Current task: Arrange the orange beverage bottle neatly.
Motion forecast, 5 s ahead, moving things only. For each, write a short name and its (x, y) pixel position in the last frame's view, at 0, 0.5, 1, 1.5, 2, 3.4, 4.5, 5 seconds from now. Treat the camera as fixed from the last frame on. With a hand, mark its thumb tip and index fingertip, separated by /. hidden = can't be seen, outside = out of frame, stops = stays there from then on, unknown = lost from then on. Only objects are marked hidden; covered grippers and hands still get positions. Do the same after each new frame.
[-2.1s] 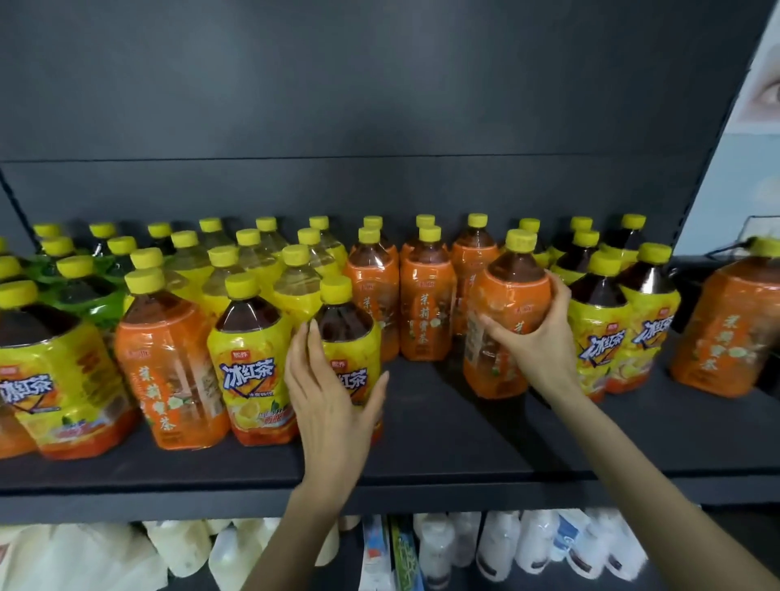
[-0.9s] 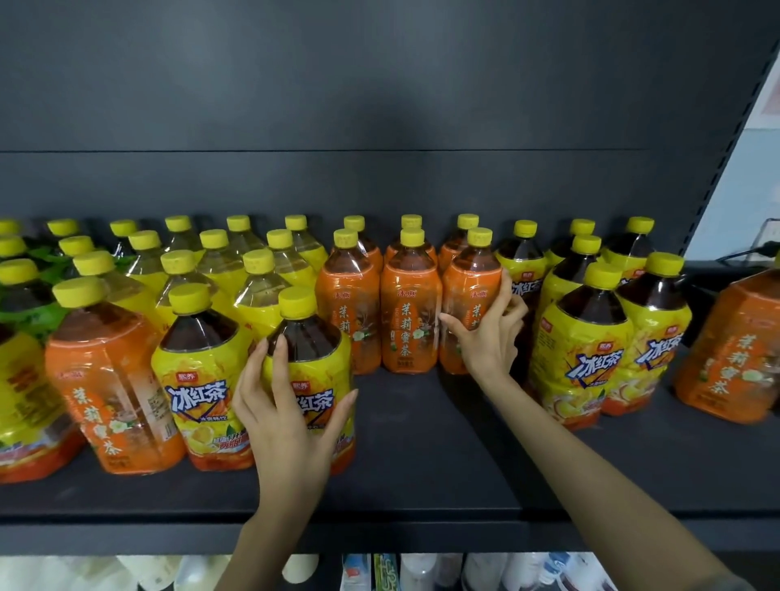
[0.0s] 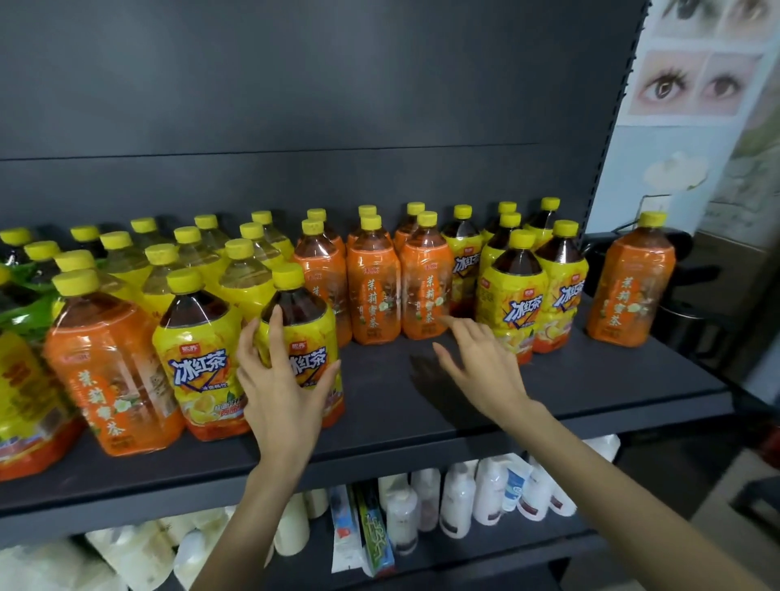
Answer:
yellow iced tea bottle: (300, 351) (360, 346) (452, 328) (477, 321) (468, 322) (479, 321) stops
orange jasmine tea bottle: (633, 283) (633, 283) (639, 273) (635, 275) (644, 294) (419, 362) (312, 288) (281, 293)
left hand: (339, 362)/(282, 308) (402, 362)/(349, 304) (498, 343)/(454, 287) (514, 335)/(480, 279) (500, 339)/(472, 288) (447, 439)/(395, 354) (150, 355)/(35, 356) (155, 365)/(47, 358)
right hand: (436, 343)/(443, 317) (527, 349)/(538, 315) (600, 297)/(649, 257) (596, 282)/(676, 251) (605, 307)/(676, 265) (414, 393)/(451, 285) (310, 304)/(350, 252) (284, 311)/(337, 262)

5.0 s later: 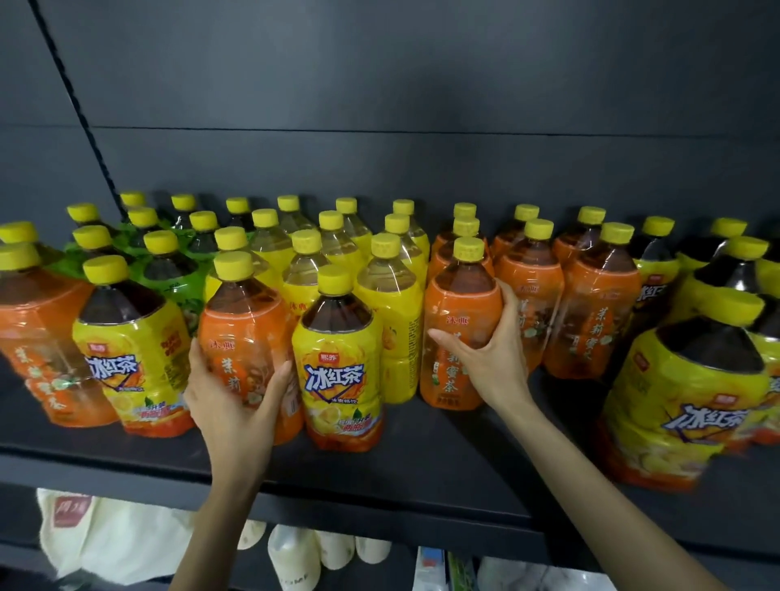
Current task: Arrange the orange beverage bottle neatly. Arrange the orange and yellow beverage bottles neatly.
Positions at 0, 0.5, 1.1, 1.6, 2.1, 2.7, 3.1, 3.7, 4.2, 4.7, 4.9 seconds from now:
orange jasmine tea bottle: (250, 351) (232, 358) (203, 412) (324, 412) (519, 395) (538, 351) (536, 335) stops
left hand: (290, 365)/(196, 334) (291, 400)/(202, 341) (273, 463)/(167, 389) (381, 504)/(270, 381) (371, 390)/(294, 321) (377, 391)/(309, 322) (373, 394)/(305, 322) (261, 435)/(259, 378) (24, 493)/(37, 455) outside outside
right hand: (429, 329)/(494, 275) (443, 375)/(499, 332) (301, 409)/(321, 339) (300, 450)/(382, 323) (505, 386)/(582, 303) (528, 342)/(585, 280) (532, 325)/(579, 275) (500, 380)/(550, 344) (422, 497)/(451, 458) (188, 454)/(232, 405) (102, 396)/(159, 338)

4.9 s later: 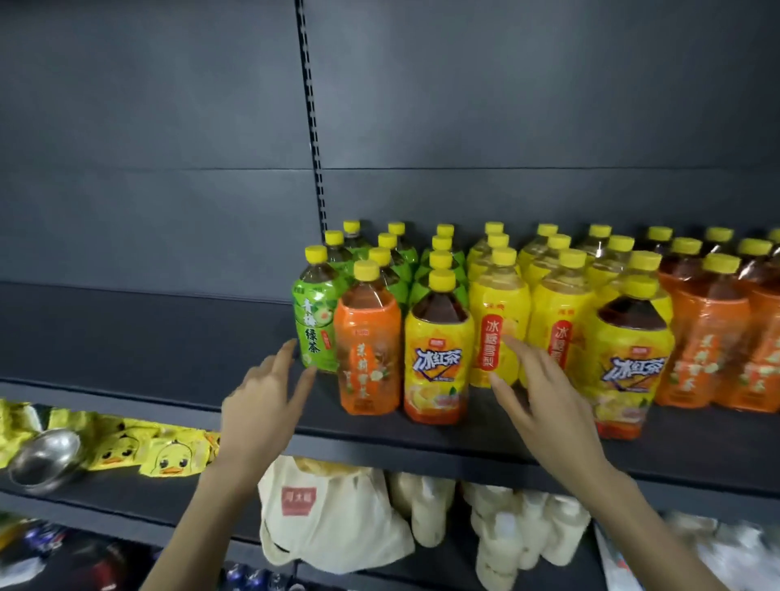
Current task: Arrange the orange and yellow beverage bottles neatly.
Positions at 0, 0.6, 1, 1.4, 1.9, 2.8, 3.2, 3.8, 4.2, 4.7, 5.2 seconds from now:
orange jasmine tea bottle: (368, 341) (367, 339) (374, 351) (380, 367) (467, 395) outside outside outside outside outside outside
yellow iced tea bottle: (438, 351) (435, 347) (448, 358) (463, 375) (571, 417) outside outside outside outside stops
left hand: (312, 362)/(292, 334) (390, 354)/(339, 296) (393, 366)/(347, 311) (400, 386)/(356, 329) (502, 421)/(431, 346) outside outside outside outside outside outside
right hand: (492, 375)/(502, 333) (410, 354)/(460, 296) (417, 361)/(476, 307) (433, 379)/(493, 322) (544, 417)/(601, 347) outside outside outside outside outside outside

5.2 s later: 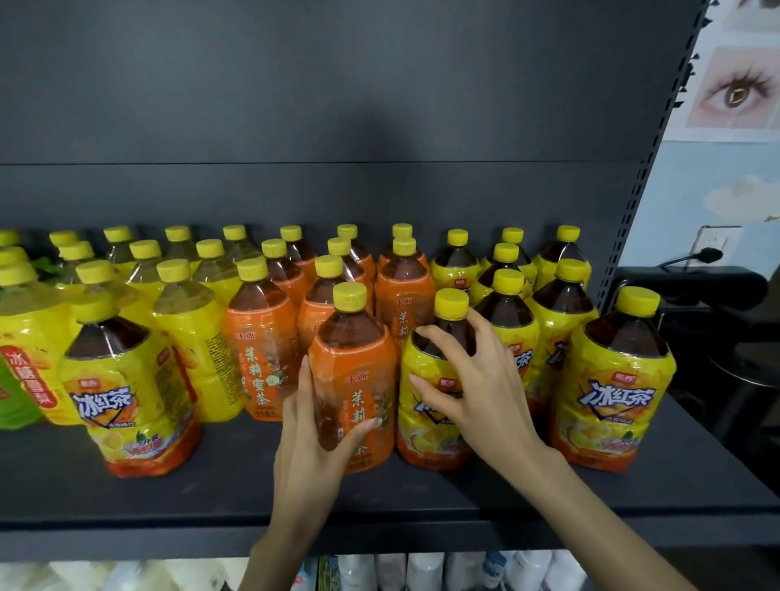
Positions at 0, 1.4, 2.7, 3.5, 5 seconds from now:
yellow iced tea bottle: (439, 383) (479, 387) (476, 381) (401, 382) (402, 380)
orange jasmine tea bottle: (353, 380) (407, 352) (424, 310) stops
yellow iced tea bottle: (613, 383) (613, 383) (611, 379) (624, 367) (623, 372)
yellow iced tea bottle: (500, 271) (500, 271) (500, 271) (500, 271) (469, 314)
left hand: (376, 423)/(303, 352) (418, 412)/(396, 331) (522, 361)/(461, 273) (444, 358)/(376, 294) (446, 364)/(380, 294)
right hand: (411, 375)/(419, 327) (458, 385)/(467, 326) (576, 347)/(581, 317) (591, 351)/(641, 304) (454, 270)/(465, 248)

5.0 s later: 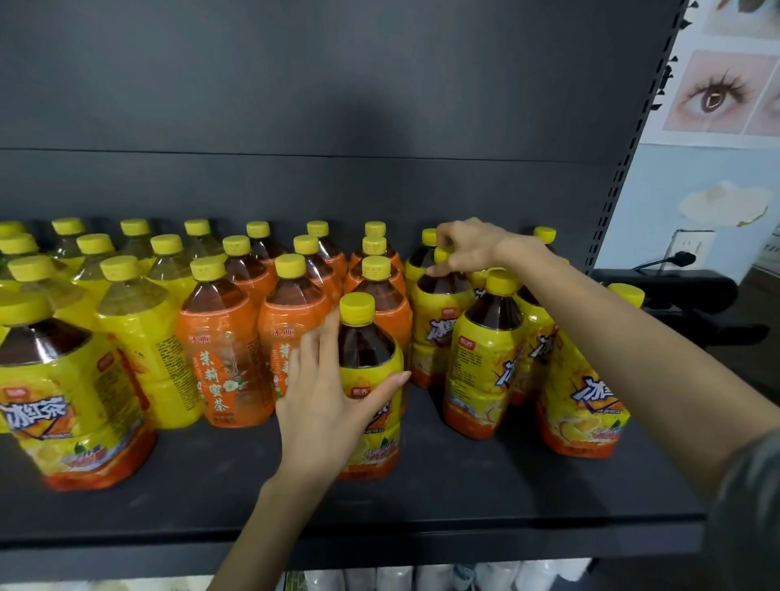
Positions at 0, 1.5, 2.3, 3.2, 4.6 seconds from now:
yellow iced tea bottle: (591, 380) (591, 380) (591, 380) (584, 355) (564, 312)
yellow iced tea bottle: (535, 335) (539, 323) (515, 295) stops
right hand: (427, 271)/(440, 248) (533, 280)/(528, 255) (523, 279)/(524, 251) (552, 369)/(596, 323) (459, 361)/(516, 325)

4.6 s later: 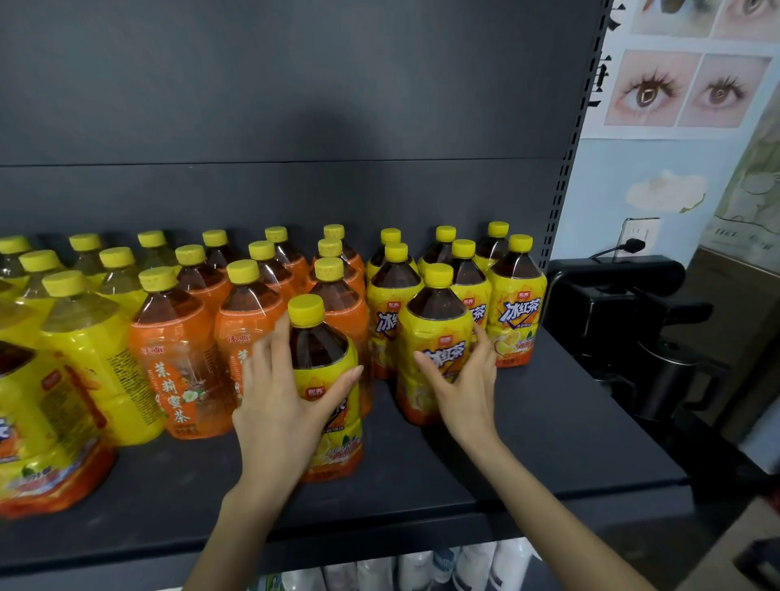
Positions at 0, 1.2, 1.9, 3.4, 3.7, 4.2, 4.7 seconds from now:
yellow iced tea bottle: (319, 390) (319, 391) (321, 387) (317, 389) (323, 394) (401, 403) (412, 396)
yellow iced tea bottle: (434, 345) (405, 340) stops
yellow iced tea bottle: (468, 290) (458, 309) (455, 303) (457, 323) stops
left hand: (362, 370)/(290, 307) (360, 371)/(288, 308) (360, 370)/(288, 307) (343, 400)/(271, 336) (323, 409)/(276, 353) (371, 414)/(360, 356) (130, 438)/outside
right hand: (416, 355)/(471, 317) (461, 324)/(476, 276) (456, 324)/(449, 271) (454, 325)/(474, 288) (336, 397)/(341, 331) (391, 402)/(424, 335) (393, 394)/(434, 332)

